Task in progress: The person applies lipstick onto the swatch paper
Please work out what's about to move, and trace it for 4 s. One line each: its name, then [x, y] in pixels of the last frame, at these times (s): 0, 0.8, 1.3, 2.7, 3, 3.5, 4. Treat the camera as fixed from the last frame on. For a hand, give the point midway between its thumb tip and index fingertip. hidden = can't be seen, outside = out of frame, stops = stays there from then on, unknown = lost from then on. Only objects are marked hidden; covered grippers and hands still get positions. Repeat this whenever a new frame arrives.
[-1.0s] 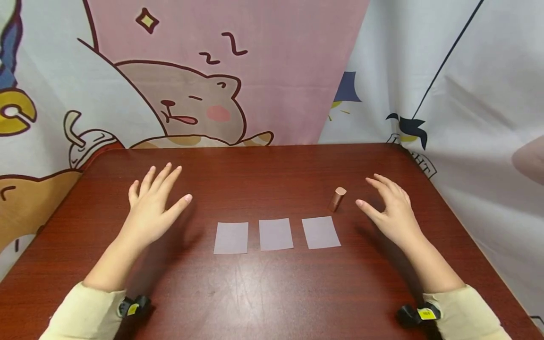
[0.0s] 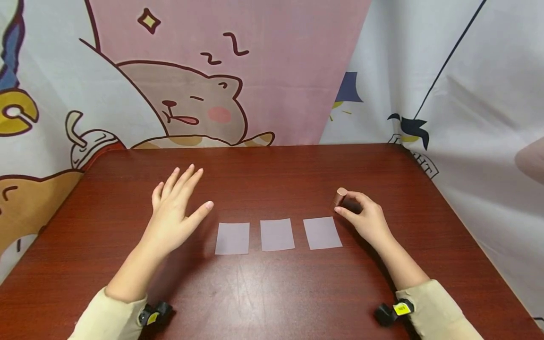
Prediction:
rose-gold tube of red lipstick: [336, 206] [336, 205] [334, 202] [321, 209] [317, 217] [310, 226] [304, 231]
rose-gold lipstick cap: [340, 195] [340, 195] [339, 192] [326, 197] [319, 205] [306, 216] [297, 223]
right hand: [348, 202] [342, 206] [340, 203] [325, 210] [321, 218] [312, 225] [304, 231]

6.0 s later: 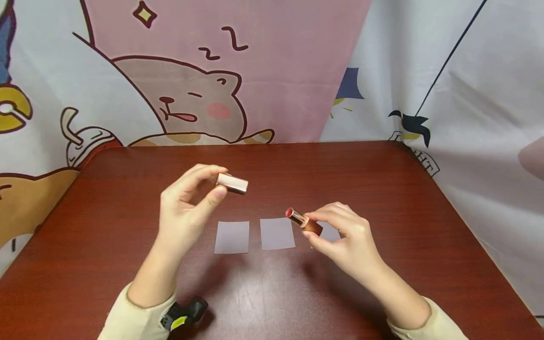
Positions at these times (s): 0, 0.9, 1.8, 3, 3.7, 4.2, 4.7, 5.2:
rose-gold lipstick cap: [232, 184] [204, 170] [194, 171] [198, 183] [199, 190] [200, 193] stops
left hand: [241, 183] [206, 165] [203, 167] [208, 183] [208, 189] [209, 192] [210, 195] [211, 196]

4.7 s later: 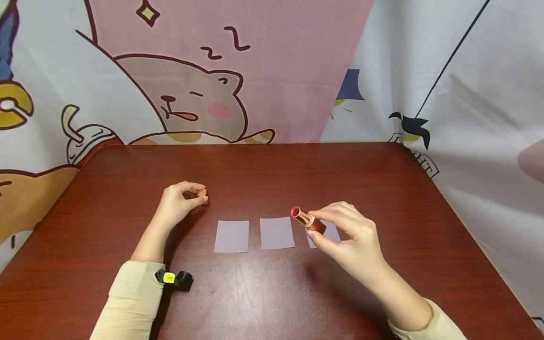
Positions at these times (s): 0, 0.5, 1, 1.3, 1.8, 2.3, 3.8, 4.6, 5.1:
left hand: [211, 194] [211, 195] [211, 188] [218, 181] [229, 178] [245, 183] [315, 214] stops

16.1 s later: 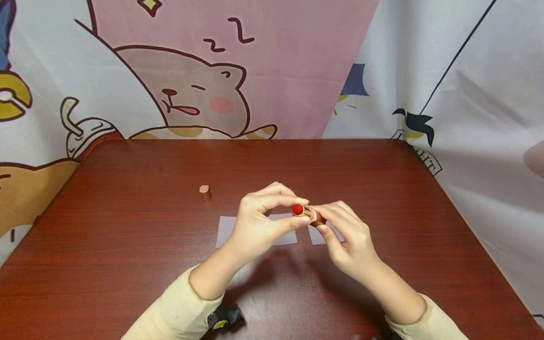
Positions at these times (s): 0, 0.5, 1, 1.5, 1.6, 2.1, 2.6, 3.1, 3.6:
left hand: [314, 213] [315, 215] [315, 214] [310, 210] [305, 209] [278, 206] [257, 211] [240, 217] [231, 220]

